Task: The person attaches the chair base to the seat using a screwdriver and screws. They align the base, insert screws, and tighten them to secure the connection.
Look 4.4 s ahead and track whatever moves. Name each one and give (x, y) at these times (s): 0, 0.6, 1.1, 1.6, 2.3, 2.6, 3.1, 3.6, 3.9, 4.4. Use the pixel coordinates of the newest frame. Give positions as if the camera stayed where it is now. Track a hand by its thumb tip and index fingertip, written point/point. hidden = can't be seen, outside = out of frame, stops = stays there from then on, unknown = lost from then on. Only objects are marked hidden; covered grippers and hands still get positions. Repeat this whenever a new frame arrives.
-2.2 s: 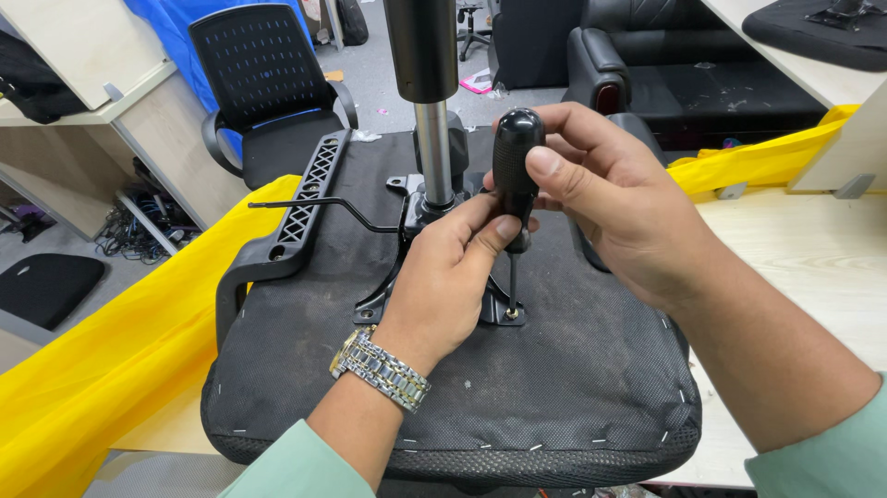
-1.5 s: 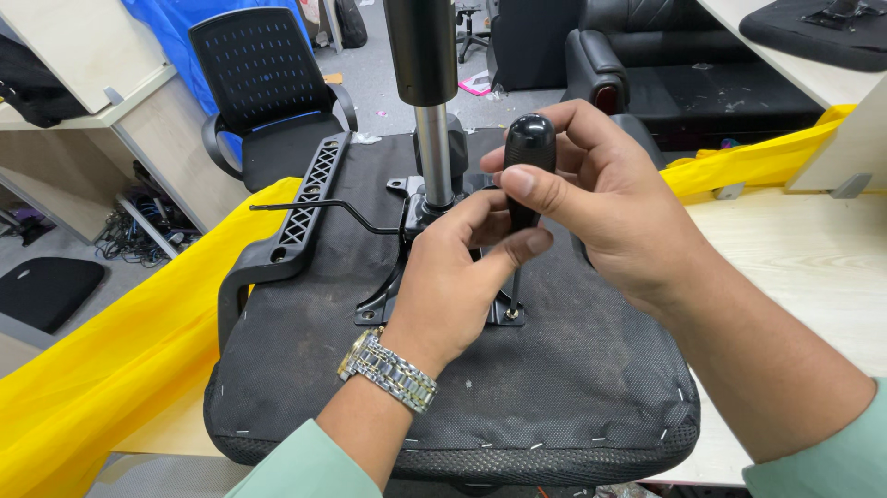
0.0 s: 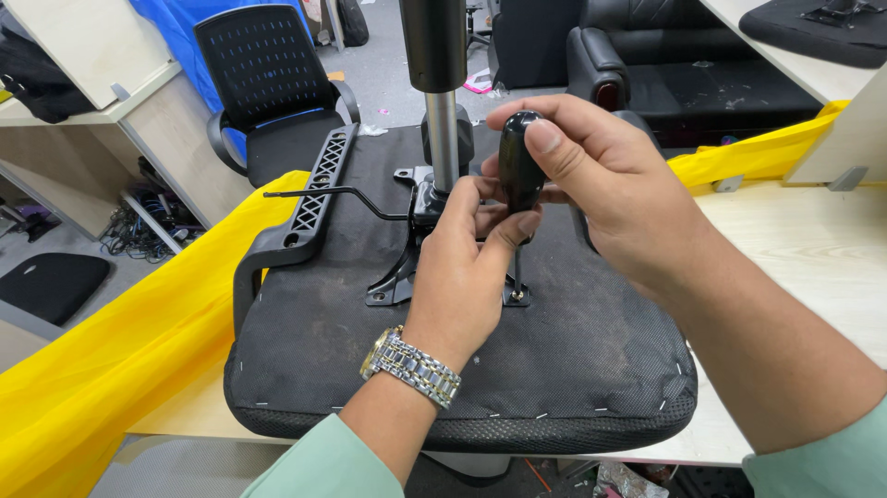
left hand: (535, 214)/(510, 201) (538, 211)/(521, 210) (522, 198)/(524, 193) (532, 204)/(524, 206) (541, 207)/(529, 208) (544, 213)/(529, 200) (536, 206)/(527, 200) (544, 206)/(539, 201) (549, 207)/(544, 195) (542, 206)/(534, 196)
right hand: (535, 133)/(494, 124) (522, 158)/(495, 124) (519, 152)/(502, 118) (512, 148)/(506, 107) (528, 144)/(532, 107) (528, 146)/(530, 107) (539, 143)/(518, 104) (522, 158)/(525, 108) (528, 160)/(529, 107) (539, 135)/(513, 83)

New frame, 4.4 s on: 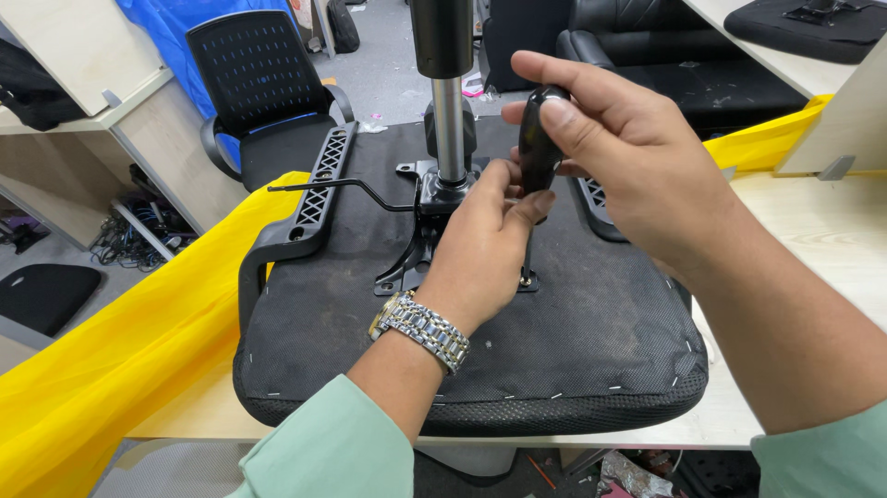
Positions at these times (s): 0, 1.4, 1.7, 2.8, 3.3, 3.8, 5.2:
black-handled screwdriver: (538, 166) (543, 169) (545, 172) (560, 172) (545, 169) (535, 171) (532, 170)
left hand: (547, 193)/(538, 185) (557, 193)/(543, 198) (551, 203)/(543, 206) (542, 205)/(549, 200) (557, 215)/(541, 205) (559, 197)/(536, 194) (553, 208)/(537, 202)
right hand: (546, 118)/(518, 69) (552, 144)/(543, 98) (550, 159)/(566, 103) (537, 142)/(541, 105) (530, 132)/(531, 102) (520, 146)/(532, 103) (545, 149)/(528, 120)

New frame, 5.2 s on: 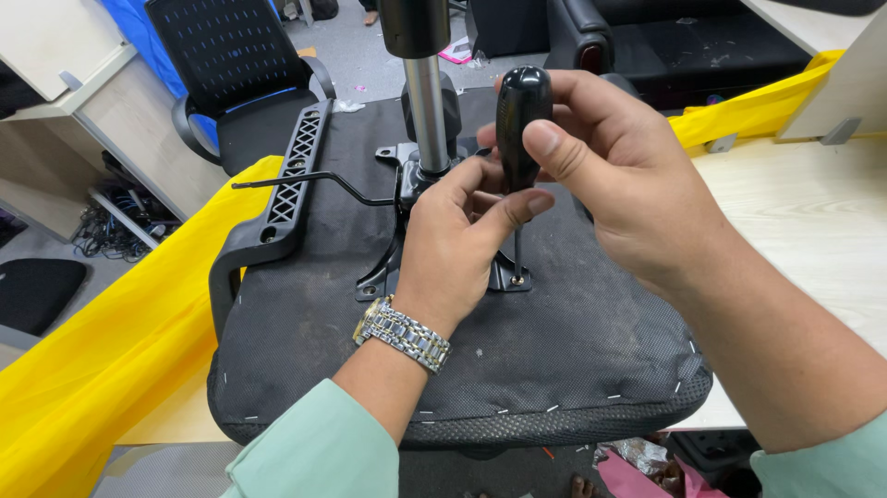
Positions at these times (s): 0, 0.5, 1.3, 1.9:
left hand: (545, 199)/(528, 190) (537, 199)/(530, 195) (534, 212)/(528, 209) (546, 219)/(528, 223)
right hand: (534, 136)/(514, 102) (521, 153)/(512, 77) (507, 142)/(521, 85) (504, 134)/(502, 92)

